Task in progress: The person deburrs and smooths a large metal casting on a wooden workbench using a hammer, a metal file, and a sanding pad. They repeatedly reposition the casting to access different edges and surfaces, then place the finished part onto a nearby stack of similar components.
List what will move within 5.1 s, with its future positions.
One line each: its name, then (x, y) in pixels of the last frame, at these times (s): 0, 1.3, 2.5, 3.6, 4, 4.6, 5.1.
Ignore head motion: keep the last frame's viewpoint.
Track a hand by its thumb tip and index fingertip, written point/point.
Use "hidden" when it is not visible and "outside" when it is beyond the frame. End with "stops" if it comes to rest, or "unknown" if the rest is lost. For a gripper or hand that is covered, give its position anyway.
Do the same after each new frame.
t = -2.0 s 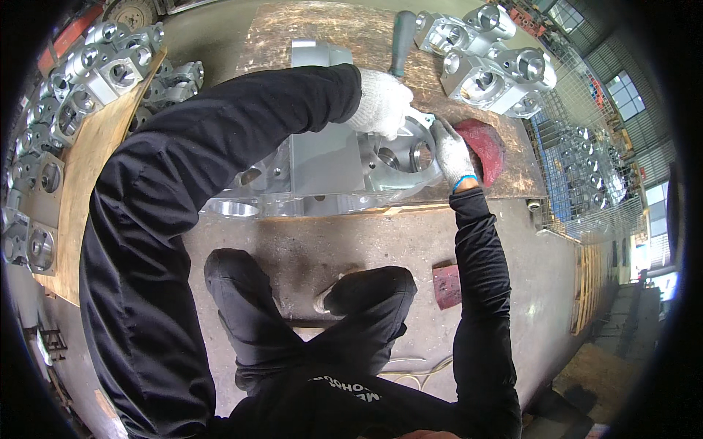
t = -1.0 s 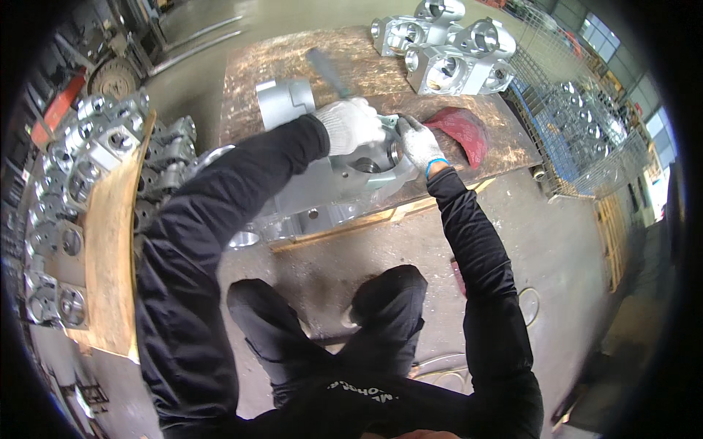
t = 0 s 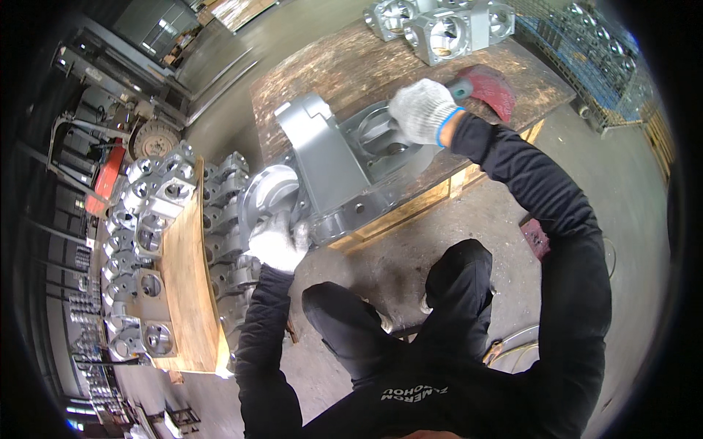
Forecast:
metal file with green-grey handle: (423, 110) hidden (393, 233) (379, 224) (381, 231) (347, 218) (346, 214)
left hand: (307, 220)/(288, 223) (276, 185)/(254, 168) (319, 333)/(299, 323) (385, 221)/(391, 222) (383, 222)/(387, 224) (287, 212)/(273, 201) (270, 200)/(265, 193)
right hand: (403, 121)/(405, 115) (524, 235)/(523, 233) (410, 249)/(404, 237) (385, 253)/(388, 243) (394, 254)/(396, 245) (342, 232)/(342, 228) (336, 226)/(335, 221)

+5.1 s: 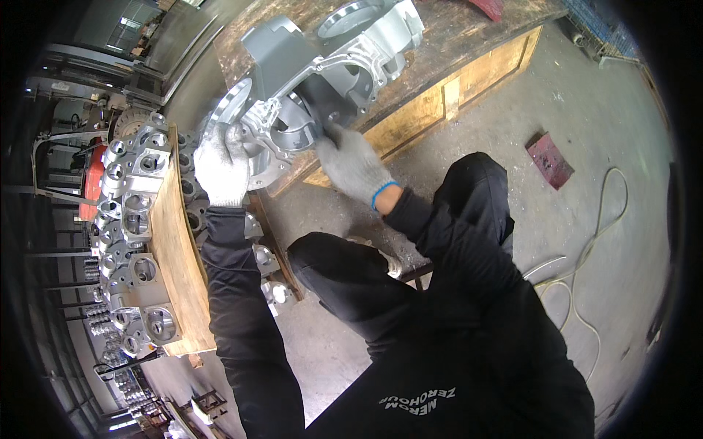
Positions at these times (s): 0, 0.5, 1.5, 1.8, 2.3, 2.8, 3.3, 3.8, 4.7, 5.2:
metal file with green-grey handle: (322, 127) (305, 106) (358, 112) (437, 119) (420, 97) (442, 88) (364, 74) (363, 86) (361, 83) (369, 89)
left hand: (233, 131)/(227, 126) (234, 126)/(231, 125) (246, 114)/(245, 115) (262, 108)/(254, 113) (261, 113)/(252, 117) (255, 113)/(253, 115) (252, 119)/(252, 106) (260, 113)/(245, 110) (273, 109)/(261, 124) (275, 107)/(265, 128)
right hand: (311, 141)/(311, 140) (301, 125)/(313, 119) (393, 127)/(371, 114) (451, 142)/(445, 110) (442, 122)/(437, 97) (461, 105)/(458, 89) (389, 113)/(371, 83) (375, 104)/(376, 82) (370, 110)/(362, 93) (374, 111)/(376, 90)

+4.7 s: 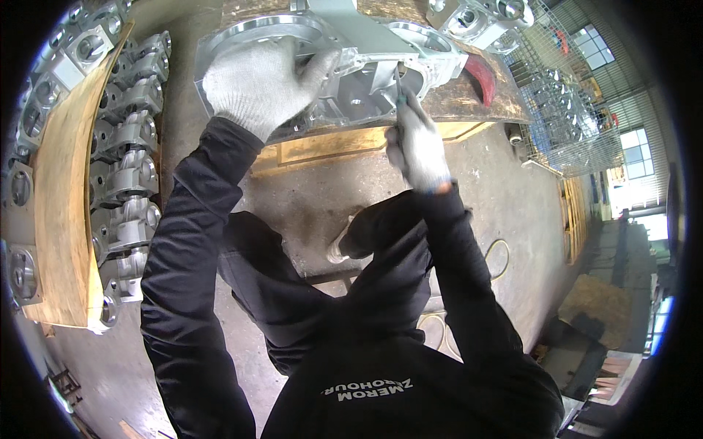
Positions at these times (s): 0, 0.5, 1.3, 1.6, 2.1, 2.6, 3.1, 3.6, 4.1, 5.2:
metal file with green-grey handle: (400, 92) (393, 99) (393, 95) (398, 96) (396, 95) (396, 114) (400, 126) (408, 107) (412, 102) (404, 91)
left hand: (335, 59)/(288, 63) (331, 58)/(283, 69) (341, 62)/(293, 60) (338, 61)/(295, 58) (340, 63)/(294, 55) (344, 63)/(295, 52) (382, 101)/(373, 50) (421, 133)/(397, 126) (440, 127)/(410, 123) (347, 61)/(303, 59)
right hand: (397, 117)/(389, 99) (393, 120)/(392, 102) (391, 111)/(394, 86) (397, 114)/(392, 97) (397, 121)/(396, 103) (398, 125)/(397, 109) (405, 134)/(393, 134) (428, 135)/(422, 133) (435, 120)/(413, 105) (417, 92)/(418, 102)

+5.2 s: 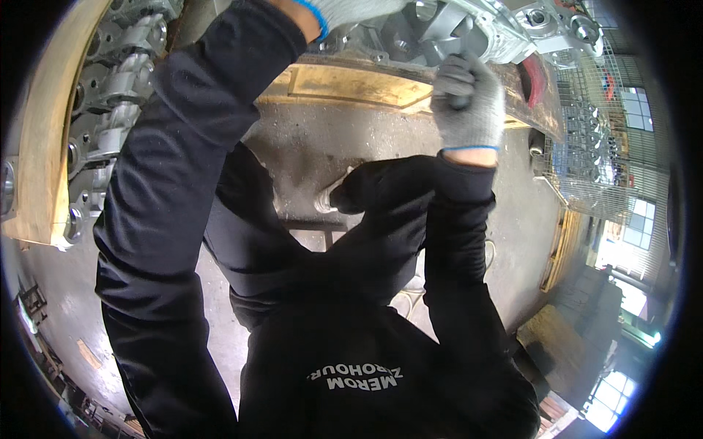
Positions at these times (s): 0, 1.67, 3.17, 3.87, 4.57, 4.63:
metal file with green-grey handle: (464, 50) (467, 39) (460, 41) (461, 40) (460, 24) (464, 41)
right hand: (477, 58)/(475, 68) (462, 57)/(454, 68) (458, 47)/(445, 52) (447, 48)/(437, 51) (466, 38)/(455, 51) (467, 48)/(457, 63)

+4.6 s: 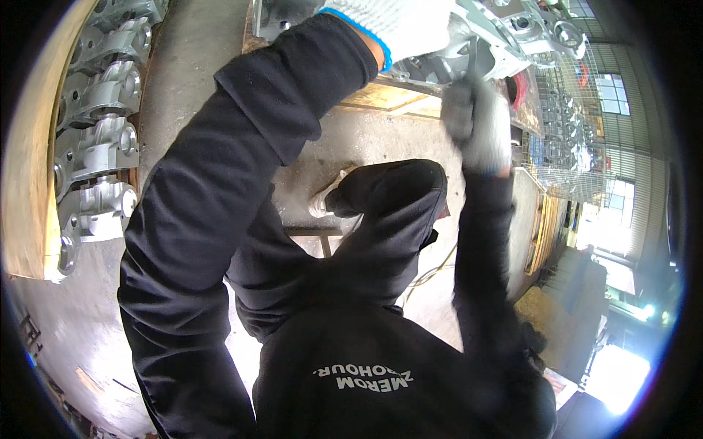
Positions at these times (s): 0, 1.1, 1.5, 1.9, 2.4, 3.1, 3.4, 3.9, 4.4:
metal file with green-grey handle: (472, 61) (479, 86) (439, 101) (400, 110) (378, 73) (400, 27) (386, 49) (385, 77) (408, 91)
left hand: (452, 16)/outside (437, 29)/outside (436, 27)/outside outside outside outside outside outside outside
right hand: (474, 68)/(465, 82) (490, 100)/(482, 107) (441, 94)/(429, 109) (398, 126)/(386, 122) (391, 92)/(354, 86) (412, 63)/(389, 37) (399, 81)/(386, 66) (389, 116)/(387, 86) (413, 104)/(400, 90)

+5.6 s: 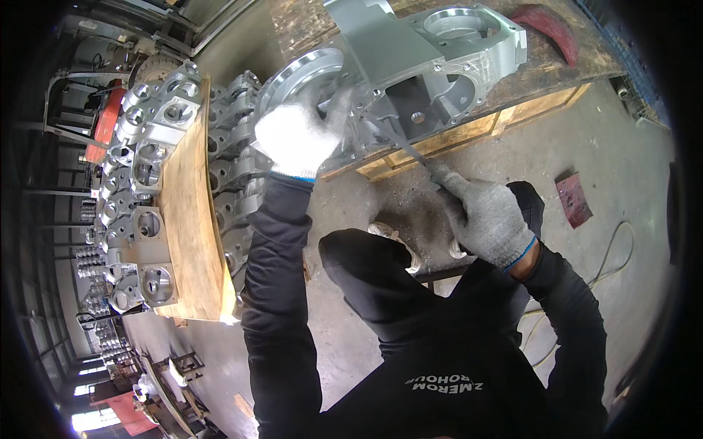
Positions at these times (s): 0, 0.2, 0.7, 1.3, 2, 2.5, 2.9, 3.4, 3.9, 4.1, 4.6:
metal file with green-grey handle: (425, 162) (424, 157) (414, 141) (399, 146) (412, 160) (400, 138) (431, 142) (395, 148) (392, 146) (391, 134) (382, 132)
left hand: (349, 91)/(326, 79) (350, 93)/(329, 81) (356, 94)/(329, 95) (350, 89)/(327, 77) (409, 178)/(424, 184) (393, 140)/(417, 151) (420, 167)/(444, 176) (379, 149)/(408, 156) (386, 144)/(409, 146) (387, 141)/(418, 151) (387, 147)/(412, 157)
right hand: (451, 200)/(438, 169) (449, 191)/(437, 164) (426, 167)/(409, 139) (426, 176)/(412, 148) (434, 180)/(418, 163) (420, 152)/(402, 146) (459, 193)/(436, 171) (414, 164)/(398, 154) (414, 153)/(401, 142) (410, 153)/(395, 145) (405, 156)/(392, 140)

